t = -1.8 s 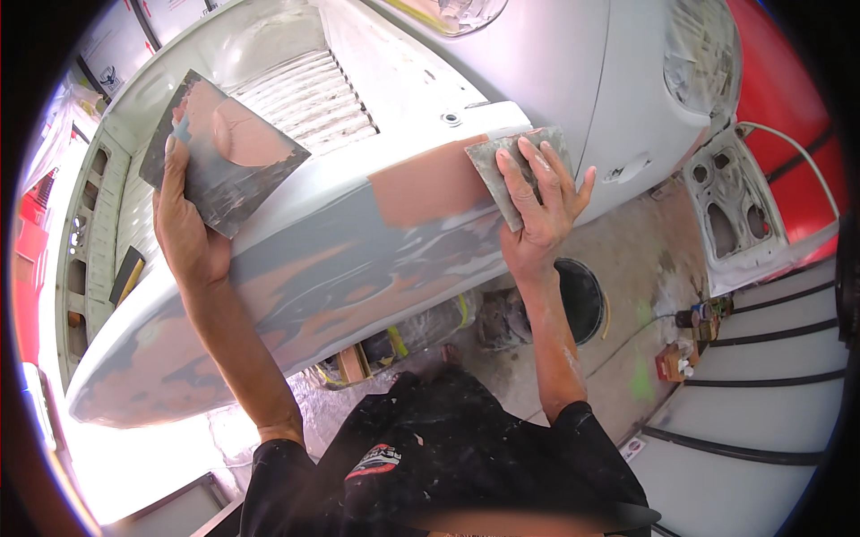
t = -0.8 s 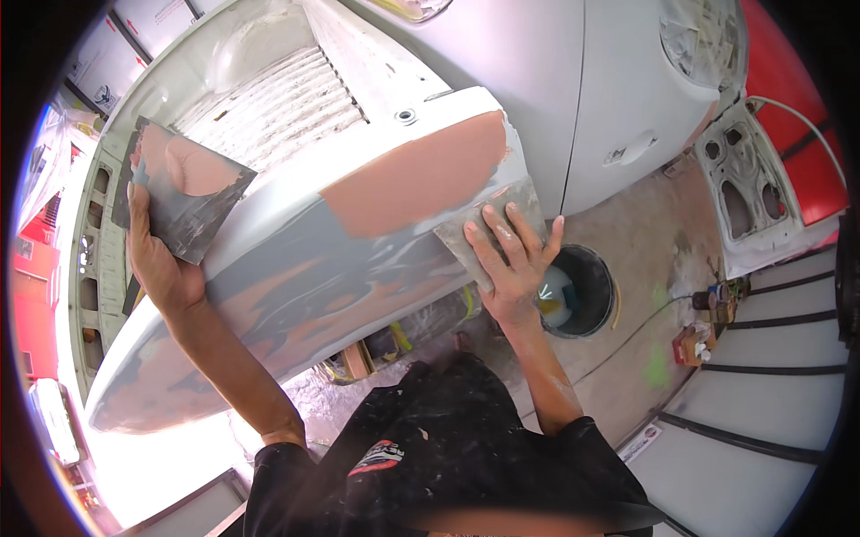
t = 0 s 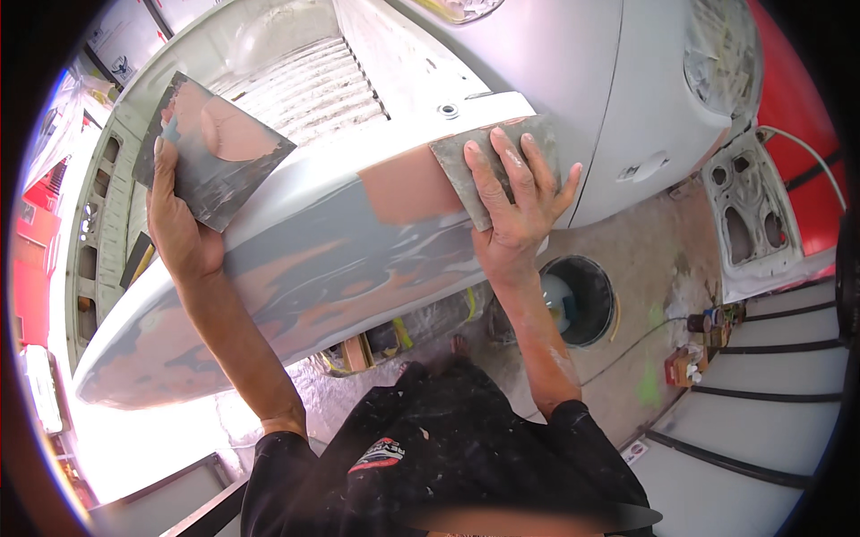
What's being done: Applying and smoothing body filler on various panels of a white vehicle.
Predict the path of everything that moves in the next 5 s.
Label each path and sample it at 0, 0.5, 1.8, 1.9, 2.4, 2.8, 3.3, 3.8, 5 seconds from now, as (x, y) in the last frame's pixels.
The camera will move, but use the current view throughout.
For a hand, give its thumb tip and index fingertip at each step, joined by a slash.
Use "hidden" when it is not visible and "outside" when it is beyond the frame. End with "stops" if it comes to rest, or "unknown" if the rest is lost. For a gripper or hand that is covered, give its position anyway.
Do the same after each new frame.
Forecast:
metal plate with pink filler: (215, 150) (215, 152) (224, 141) (229, 137) (230, 144) (227, 143) (238, 232) (482, 326) (449, 311)
metal filler spreader: (494, 169) (494, 238) (458, 243) (455, 238) (419, 214) (461, 270) (551, 288) (521, 298) (566, 308)
left hand: (161, 146)/(175, 122) (160, 146)/(176, 119) (172, 138)/(198, 109) (173, 136)/(199, 108) (174, 138)/(197, 112) (169, 137)/(197, 102) (182, 234)/(203, 186) (483, 338)/(481, 283) (442, 290)/(462, 270)
right hand: (486, 186)/(469, 154) (477, 254)/(472, 232) (444, 261)/(434, 234) (444, 255)/(433, 226) (410, 235)/(387, 203) (458, 293)/(442, 262) (555, 300)/(557, 285) (550, 286)/(530, 269) (553, 331)/(550, 310)

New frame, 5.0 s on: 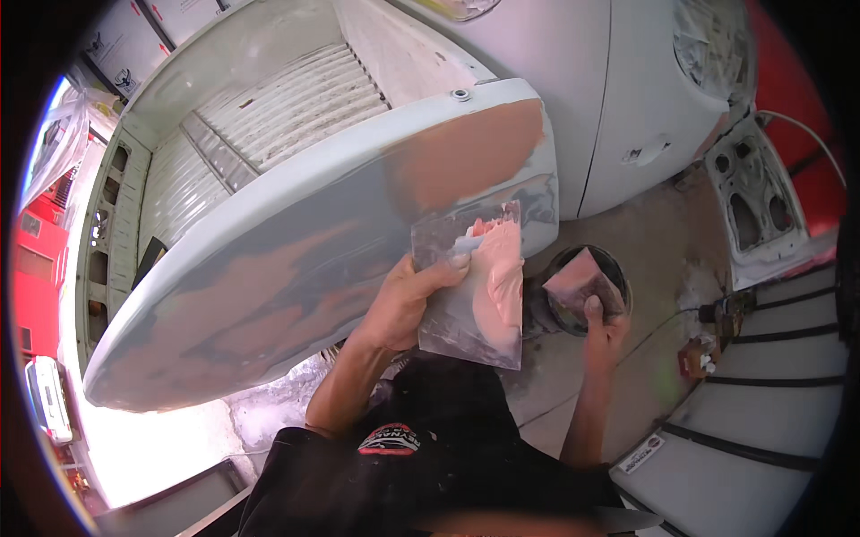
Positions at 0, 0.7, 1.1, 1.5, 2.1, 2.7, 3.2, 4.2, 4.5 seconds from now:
metal plate with pink filler: (469, 285) (466, 266) (449, 326) (436, 361) (410, 372) (427, 380) (424, 387) (413, 366) (431, 364)
metal filler spreader: (583, 286) (481, 328) (580, 265) (569, 158) (539, 151) (537, 177) (554, 137) (503, 236) (557, 149)
left hand: (462, 262)/(480, 246) (464, 245)/(469, 260) (445, 300)/(453, 300) (437, 344)/(418, 365) (409, 358)/(401, 371) (429, 365)/(412, 374) (427, 374)/(408, 382) (409, 352)/(400, 364) (428, 351)/(413, 363)
right hand: (572, 310)/(568, 288) (478, 348)/(463, 320) (586, 280)/(589, 252) (570, 169)/(572, 133) (538, 170)/(545, 120) (534, 197)/(544, 146) (552, 153)/(561, 107) (498, 249)/(516, 201) (555, 167)/(571, 127)

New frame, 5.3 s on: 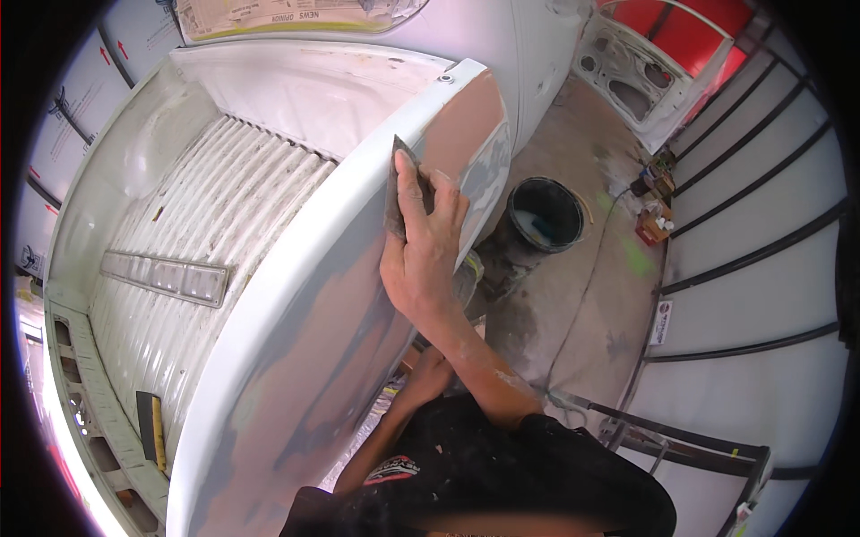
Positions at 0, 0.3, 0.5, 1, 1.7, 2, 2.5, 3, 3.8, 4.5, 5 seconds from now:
metal plate with pink filler: (470, 338) (463, 358) (466, 342) (499, 301) (520, 316) (513, 306) (513, 286) (512, 289) (496, 304) (561, 270) (584, 242)
metal filler spreader: (406, 189) (460, 206) (532, 241) (554, 297) (548, 138) (522, 108) (506, 103) (508, 111) (538, 171) (568, 258) (623, 238)
left hand: (458, 348)/(464, 342) (458, 342)/(462, 347) (451, 327)/(452, 332) (480, 291)/(489, 279) (493, 300)/(503, 288) (487, 286)/(500, 275) (485, 271)/(493, 256) (481, 274)/(493, 261) (467, 284)/(477, 272) (566, 278)/(572, 249) (573, 233)/(584, 231)
right hand: (405, 213)/(405, 155) (467, 226)/(462, 179) (530, 256)/(525, 221) (565, 311)/(544, 300) (563, 120)/(547, 111) (534, 89)/(519, 84) (512, 83)/(501, 82) (508, 90)/(497, 89) (549, 157)/(531, 151) (582, 248)/(567, 242) (629, 254)/(624, 236)

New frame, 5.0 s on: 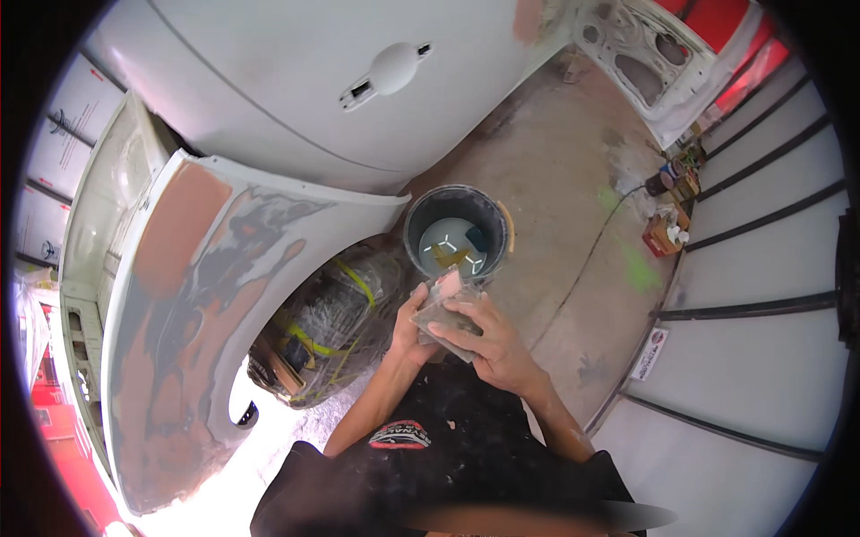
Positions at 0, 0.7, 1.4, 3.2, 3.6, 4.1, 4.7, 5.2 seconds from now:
metal plate with pink filler: (443, 298) (556, 229) (636, 252) (710, 162) (721, 154) (722, 131) (715, 104) (682, 70)
metal filler spreader: (453, 320) (614, 296) (660, 271) (703, 198) (716, 179) (706, 133) (673, 94) (656, 77)
left hand: (423, 286)/(450, 281) (541, 206)/(554, 214) (638, 254)/(645, 244) (710, 148)/(710, 162) (721, 141)/(718, 153) (720, 119)/(717, 127) (715, 100)/(712, 104) (681, 67)/(675, 69)
right hand: (470, 340)/(442, 323) (609, 306)/(608, 291) (670, 271)/(663, 260) (704, 197)/(699, 194) (720, 180)/(718, 178) (711, 133)/(707, 132) (677, 96)/(673, 96) (658, 73)/(652, 71)

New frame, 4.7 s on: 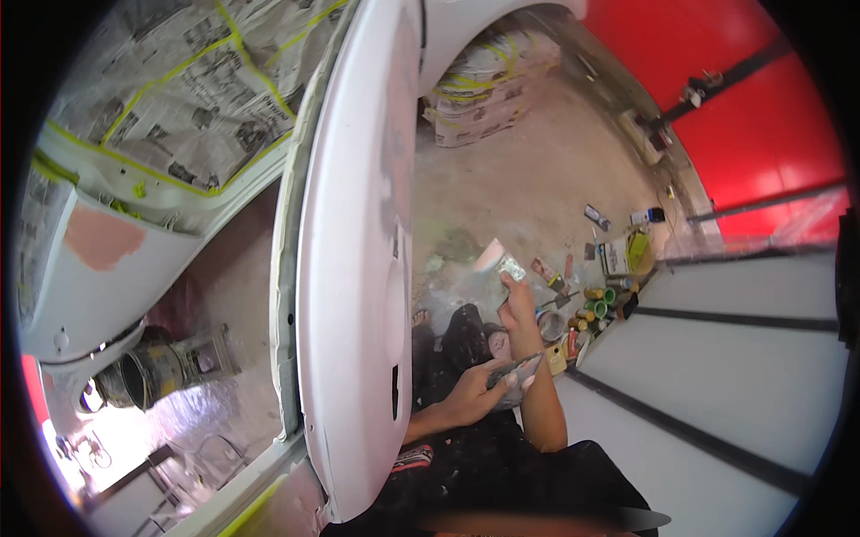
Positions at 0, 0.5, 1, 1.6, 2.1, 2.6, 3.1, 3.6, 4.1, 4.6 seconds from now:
metal plate with pink filler: (516, 380) (473, 253) (580, 135) (539, 38) outside (535, 48) (539, 71) (535, 68) stops
metal filler spreader: (499, 266) (485, 213) (579, 143) (594, 52) (564, 8) outside outside outside outside outside
left hand: (517, 377)/(520, 369) (451, 252)/(454, 242) (574, 145)/(583, 119) (531, 22)/(541, 30) outside (536, 33)/(532, 42) (543, 46)/(541, 54) (541, 47)/(539, 55) (532, 52)/(529, 60) (538, 50)/(536, 58)
right hand: (503, 274)/(502, 267) (496, 204)/(488, 196) (593, 138)/(576, 128) (603, 66)/(585, 43) (574, 18)/(560, 5) outside outside outside outside outside

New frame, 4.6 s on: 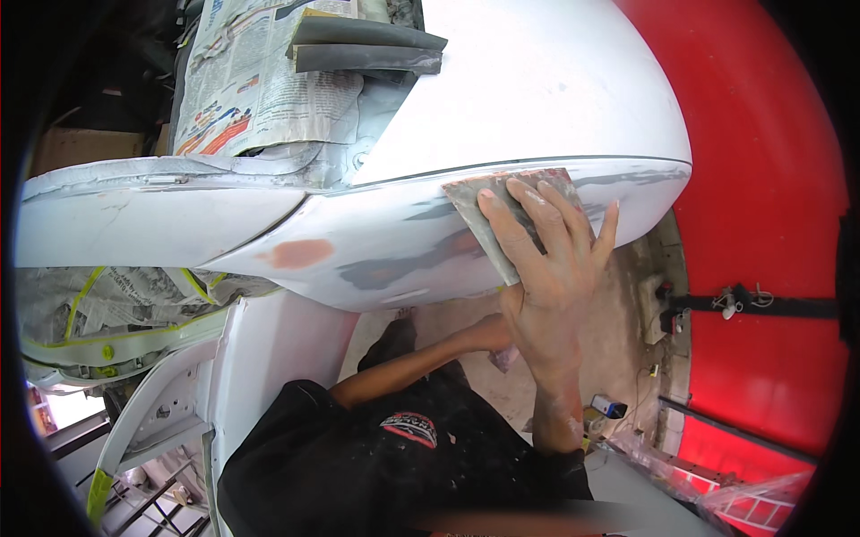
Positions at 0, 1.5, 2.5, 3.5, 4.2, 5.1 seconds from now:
metal plate with pink filler: (504, 357) (581, 338) (561, 314) (512, 338) (495, 354) (486, 362)
metal filler spreader: (513, 217) (598, 337) (614, 365) (541, 211) (526, 259) (488, 234)
left hand: (530, 333)/(529, 325) (571, 356)/(599, 334) (586, 284)/(585, 281) (522, 304)/(510, 322) (516, 317)/(521, 305) (514, 321)/(515, 323)
right hand: (527, 262)/(491, 200) (617, 335)/(608, 315) (594, 393)/(594, 374) (555, 240)/(521, 193) (517, 279)/(505, 246) (470, 259)/(455, 217)

